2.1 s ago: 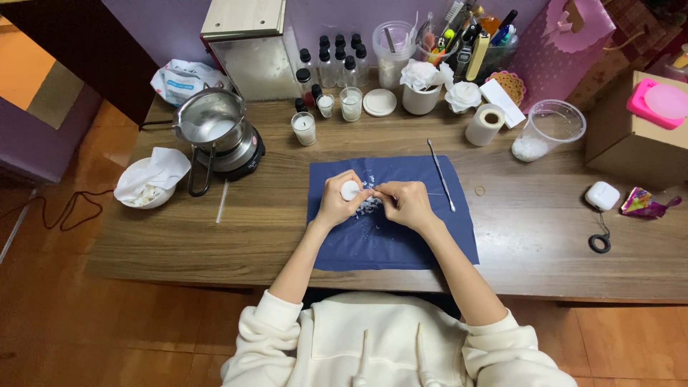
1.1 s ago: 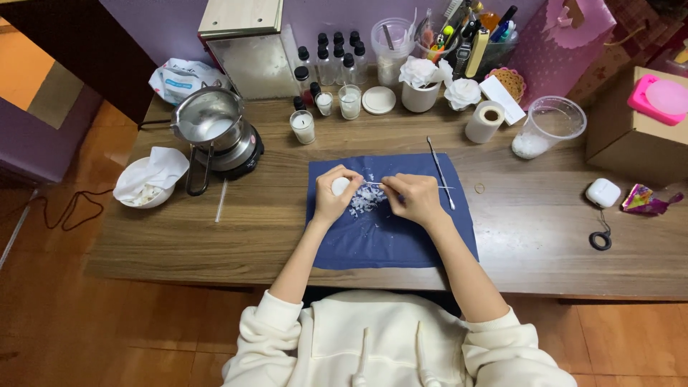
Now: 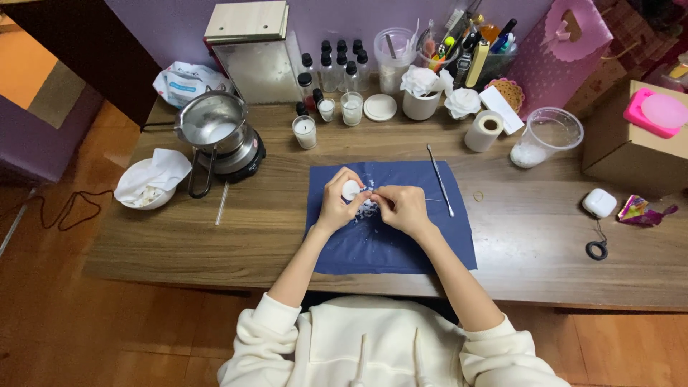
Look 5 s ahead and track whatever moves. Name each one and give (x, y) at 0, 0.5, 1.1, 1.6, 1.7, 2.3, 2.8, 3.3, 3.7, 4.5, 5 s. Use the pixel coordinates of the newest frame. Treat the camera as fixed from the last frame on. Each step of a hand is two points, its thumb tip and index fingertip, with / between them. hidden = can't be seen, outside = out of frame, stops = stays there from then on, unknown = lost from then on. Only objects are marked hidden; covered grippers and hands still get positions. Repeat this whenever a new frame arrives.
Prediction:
left hand: (372, 190)/(361, 189) (373, 193)/(358, 197) (373, 193)/(358, 201) (375, 191)/(359, 200) (375, 190)/(361, 199) (362, 178)/(359, 190) (365, 195)/(364, 179) (372, 189)/(363, 186) stops

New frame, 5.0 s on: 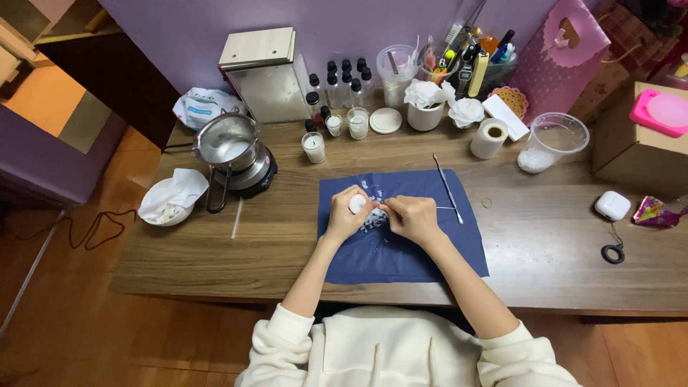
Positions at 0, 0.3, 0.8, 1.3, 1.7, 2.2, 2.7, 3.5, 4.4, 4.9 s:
small white wax candle: (357, 203) (354, 203) (357, 199) (359, 194) (363, 203) (360, 206) (361, 208) (355, 198) (372, 199) (367, 206)
left hand: (379, 201)/(366, 205) (378, 196)/(368, 209) (377, 199)/(370, 192) (372, 203)/(362, 183) (383, 205)/(374, 203) (381, 200)/(371, 208) (382, 202)/(373, 216) (368, 200)/(361, 184) (385, 212)/(376, 191) (377, 204)/(370, 202)
right hand: (384, 202)/(388, 210) (390, 198)/(388, 205) (389, 196)/(392, 199) (388, 199)/(390, 202) (383, 205)/(388, 211) (384, 202)/(388, 208) (387, 199)/(388, 204) (395, 195)/(391, 193) (389, 192)/(387, 199) (382, 198)/(382, 205)

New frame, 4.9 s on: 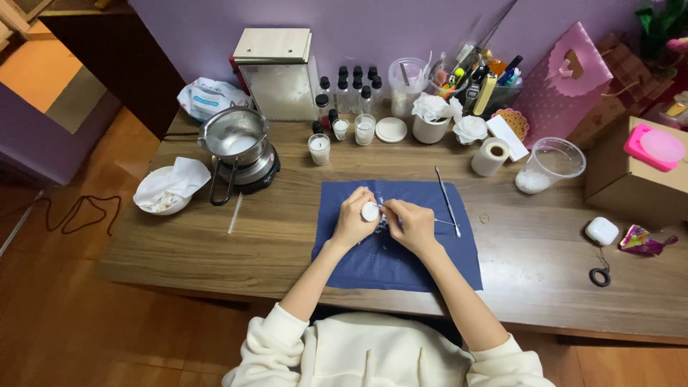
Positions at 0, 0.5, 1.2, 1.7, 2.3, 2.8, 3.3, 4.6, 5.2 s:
left hand: (379, 211)/(373, 208) (379, 216)/(372, 218) (378, 220)/(372, 222) (377, 222)/(371, 222) (374, 225)/(371, 218) (381, 220)/(372, 215) (376, 213)/(371, 212) (372, 218)/(370, 219) (371, 224)/(370, 223)
right hand: (386, 205)/(385, 212) (389, 210)/(385, 220) (388, 213)/(387, 226) (385, 216)/(384, 226) (371, 223)/(389, 226) (373, 222)/(397, 229) (382, 209)/(403, 222) (377, 216)/(383, 222) (376, 218)/(383, 225)

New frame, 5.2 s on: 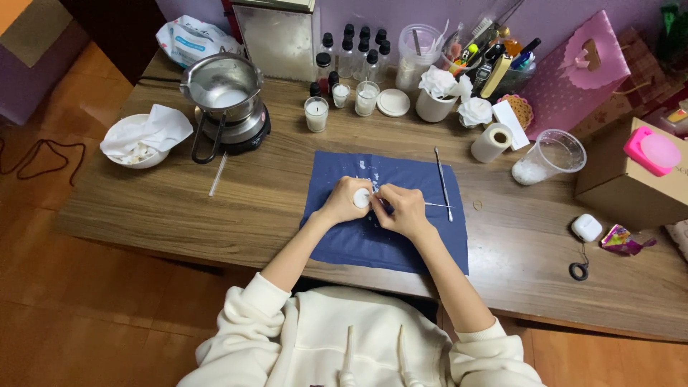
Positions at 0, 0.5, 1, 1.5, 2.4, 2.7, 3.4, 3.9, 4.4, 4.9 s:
small white wax candle: (361, 198) (361, 200) (363, 199) (358, 192) (358, 191) (357, 191) (358, 193) (358, 192) (358, 189) (361, 178)
left hand: (367, 201)/(366, 201) (370, 205)/(364, 204) (375, 211)/(368, 205) (372, 182)/(361, 191) (369, 191)/(361, 191) (366, 193)/(359, 192) (367, 191)/(358, 190) (366, 181)/(360, 186) (370, 182)/(361, 187) (374, 183)/(371, 177)
right hand: (374, 196)/(382, 204) (371, 198)/(379, 207) (376, 200)/(384, 209) (375, 195)/(397, 205) (381, 194)/(373, 196) (381, 197)/(373, 199) (372, 198)/(368, 203) (380, 194)/(375, 198) (373, 196)/(397, 205) (387, 184)/(382, 186)

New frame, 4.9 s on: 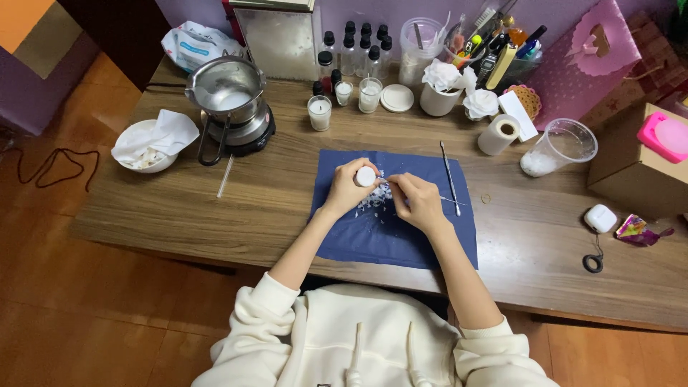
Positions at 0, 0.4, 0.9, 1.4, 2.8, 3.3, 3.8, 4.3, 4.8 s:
small white wax candle: (365, 176) (363, 180) (362, 181) (363, 180) (354, 183) (355, 185) (358, 188) (359, 180) (362, 177)
thin metal carving tool: (423, 191) (416, 194) (409, 192) (414, 194) (405, 200) (406, 200) (406, 201) (413, 195) (419, 189)
left hand: (379, 181)/(375, 175) (375, 178)/(370, 175) (386, 181)/(372, 178) (388, 178)/(370, 178) (367, 177)/(360, 187) (368, 180)/(359, 189) (373, 184)/(362, 193) (382, 180)/(370, 182) (368, 179)/(371, 174)
right hand: (391, 182)/(387, 183) (388, 182)/(387, 185) (387, 180)/(386, 189) (391, 181)/(390, 188) (383, 191)/(384, 200) (383, 194)/(387, 204) (382, 196)/(382, 203) (389, 186)/(392, 197) (393, 181)/(396, 186)

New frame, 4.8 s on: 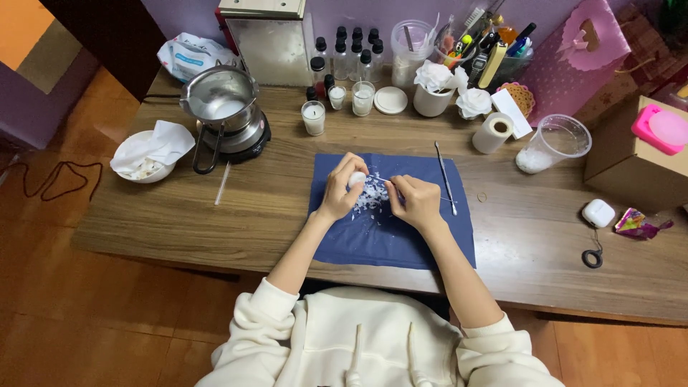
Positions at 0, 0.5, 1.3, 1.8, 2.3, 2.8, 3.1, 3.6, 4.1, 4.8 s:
thin metal carving tool: (414, 189) (410, 194) (396, 204) (396, 205) (398, 207) (400, 207) (406, 198) (412, 192) (409, 195) (402, 203)
left hand: (363, 181)/(366, 176) (376, 176)/(370, 177) (361, 177)/(354, 185) (361, 183)/(353, 189) (364, 186)/(353, 195) (370, 188)/(360, 195) (381, 185)/(362, 181) (382, 185)/(376, 172) (382, 182)/(368, 183) (367, 182)/(361, 192)
right hand: (388, 182)/(391, 187) (386, 181)/(385, 183) (373, 192)/(374, 196) (372, 197)/(374, 202) (374, 200)/(373, 205) (374, 200)/(375, 212) (383, 192)/(385, 201) (388, 182)/(392, 189) (384, 186)/(385, 191) (378, 195)/(382, 205)

